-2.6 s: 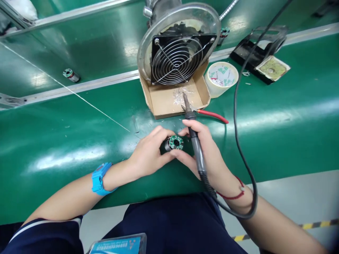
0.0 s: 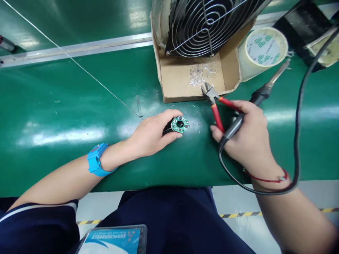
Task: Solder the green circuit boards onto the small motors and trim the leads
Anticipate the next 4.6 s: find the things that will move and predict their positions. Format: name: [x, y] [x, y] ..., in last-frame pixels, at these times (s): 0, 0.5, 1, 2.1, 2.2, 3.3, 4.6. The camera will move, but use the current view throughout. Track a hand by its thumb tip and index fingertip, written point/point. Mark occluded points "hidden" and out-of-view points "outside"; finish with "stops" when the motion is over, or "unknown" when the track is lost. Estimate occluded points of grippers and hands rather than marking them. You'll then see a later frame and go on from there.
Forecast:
soldering iron: [249, 107] [236, 131] [256, 109] [260, 112] [257, 111] [313, 188] [206, 123]
red-handled side cutters: [218, 104] [207, 138] [222, 109] [227, 105] stops
solder wire: [71, 59] [82, 67] [59, 42] [4, 20] [3, 21] hidden outside
small motor with green circuit board: [178, 125] hidden hidden [100, 13] [97, 13] [18, 15] [18, 15]
small motor with green circuit board: outside outside outside outside outside [232, 201] [202, 125]
left hand: [176, 133]/[182, 118] [181, 139]/[179, 123] [182, 130]/[178, 112] [106, 39]/[97, 31] unknown
right hand: [212, 129]/[229, 105] [216, 147]/[210, 129] [220, 125]/[230, 106] [245, 109]/[237, 95] [238, 111]/[234, 96] [250, 184]/[261, 144] [199, 129]/[187, 109]

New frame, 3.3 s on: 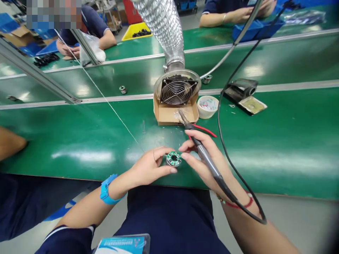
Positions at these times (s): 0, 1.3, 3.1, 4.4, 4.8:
soldering iron: [202, 152] [179, 136] hidden hidden hidden
solder wire: [109, 104] [107, 92] [133, 106] stops
small motor with green circuit board: [174, 159] [172, 134] [174, 136] [174, 139] [174, 139]
left hand: [178, 170]/[177, 155] [165, 130]/[168, 131] [171, 141]/[178, 132] [169, 143]/[178, 135] [169, 143]/[178, 135]
right hand: [183, 153]/[183, 134] [176, 140]/[169, 127] unknown

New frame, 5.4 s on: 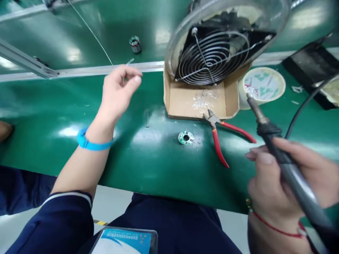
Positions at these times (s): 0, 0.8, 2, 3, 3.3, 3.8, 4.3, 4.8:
soldering iron: [289, 168] [277, 151] [240, 159] [277, 137] [288, 130] [248, 145] [238, 155] [248, 130]
red-handled side cutters: [220, 131] [220, 131] [220, 131] [220, 131] [220, 131] [219, 149] [207, 157] [221, 128]
solder wire: [93, 34] [100, 39] [138, 94] [121, 97] [127, 89] [116, 90] [120, 89] [96, 47]
small motor with green circuit board: [186, 138] [186, 138] [186, 138] [185, 138] [185, 139] [182, 144] [182, 146] [154, 95]
small motor with green circuit board: [136, 45] [143, 88] stops
left hand: [146, 75]/[143, 74] [142, 91]/[139, 76] [172, 142]/[173, 147] [178, 143]/[187, 132] [181, 144]/[189, 131] [186, 153]/[186, 138] [184, 152]/[186, 138] [163, 102]/[163, 87]
right hand: [245, 155]/[270, 141] [251, 142]/[270, 126] [229, 155]/[229, 149] unknown

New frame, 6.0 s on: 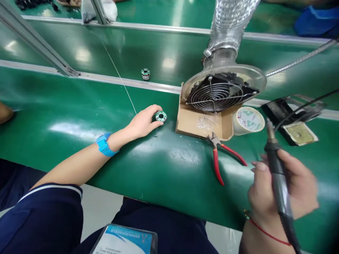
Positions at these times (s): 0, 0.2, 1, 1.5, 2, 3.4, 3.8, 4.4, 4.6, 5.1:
soldering iron: [279, 180] [280, 185] [233, 169] [213, 162] [241, 179] [235, 182] [258, 160] [239, 164] [231, 169] [248, 149]
red-handled side cutters: [220, 150] [220, 150] [220, 150] [220, 150] [220, 150] [220, 150] [220, 150] [215, 168] [209, 171] [224, 148]
solder wire: [119, 74] [121, 77] [148, 101] [140, 92] [148, 93] [147, 109] [143, 103] [146, 103] [146, 103] [152, 89]
small motor with green circuit board: [160, 117] [168, 131] [200, 167] [194, 158] [193, 153] [192, 152] [193, 152] [192, 157] [192, 157] [194, 142]
left hand: [160, 124]/[162, 115] [171, 139]/[172, 127] [204, 180]/[204, 166] [190, 164]/[195, 154] [183, 150]/[184, 155] [185, 155]/[194, 148] [185, 157]/[196, 141] [190, 166]/[190, 153] [189, 166]/[191, 153] [190, 150]/[190, 135]
right hand: [257, 167]/[284, 152] [257, 174]/[283, 158] [206, 161]/[208, 146] [191, 162]/[203, 142] [214, 165]/[220, 148] [228, 177]/[230, 174] [242, 160]/[252, 143] [218, 178]/[218, 165] [218, 182]/[213, 167] [217, 157]/[230, 146]

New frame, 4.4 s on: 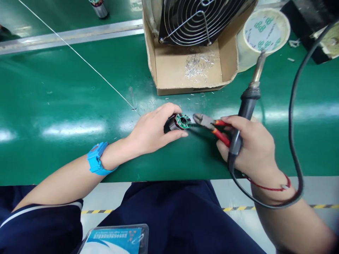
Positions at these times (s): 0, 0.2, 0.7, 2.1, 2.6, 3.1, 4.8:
soldering iron: [245, 111] [234, 122] [259, 85] [299, 105] [251, 128] [246, 133] hidden
red-handled side cutters: [213, 127] [206, 133] [220, 97] stops
solder wire: [82, 58] [83, 58] outside [39, 7] [37, 37] [42, 23] [113, 56]
small motor with green circuit board: [181, 122] [179, 123] [174, 98] outside stops
small motor with green circuit board: [99, 8] [99, 8] [99, 8] [120, 90] [211, 141] [217, 150] [181, 125]
left hand: [182, 133]/[179, 118] [181, 134]/[180, 117] [176, 114]/[171, 91] [128, 102]/[129, 87] [200, 154]/[197, 129] [205, 164]/[196, 134] [166, 122]/[172, 128]
right hand: [219, 137]/[217, 121] [218, 142]/[211, 125] [215, 112]/[230, 92] [268, 94]/[284, 91] [205, 132]/[219, 94] [199, 132]/[203, 102] unknown

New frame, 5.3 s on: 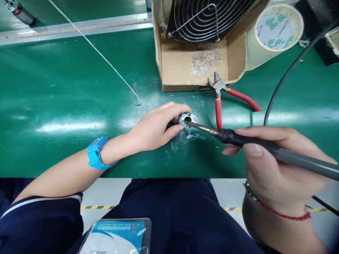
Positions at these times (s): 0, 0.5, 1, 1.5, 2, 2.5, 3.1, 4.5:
soldering iron: hidden [299, 91] [258, 106] [243, 132] [259, 95] [270, 104] [287, 118] [210, 126]
red-handled side cutters: [225, 95] [225, 95] [223, 110] [211, 135] [226, 87] [231, 93] stops
solder wire: [101, 54] [88, 38] [74, 31] [95, 34] outside outside outside outside
small motor with green circuit board: [186, 120] [191, 121] [186, 119] [190, 123] outside hidden hidden hidden
small motor with green circuit board: hidden outside outside outside outside outside [127, 74] [217, 117]
left hand: [176, 126]/[190, 114] [178, 129]/[190, 108] [183, 131]/[184, 114] [183, 133]/[185, 117] [138, 30]/[127, 15] outside [142, 99]/[139, 82] [180, 131]/[188, 114]

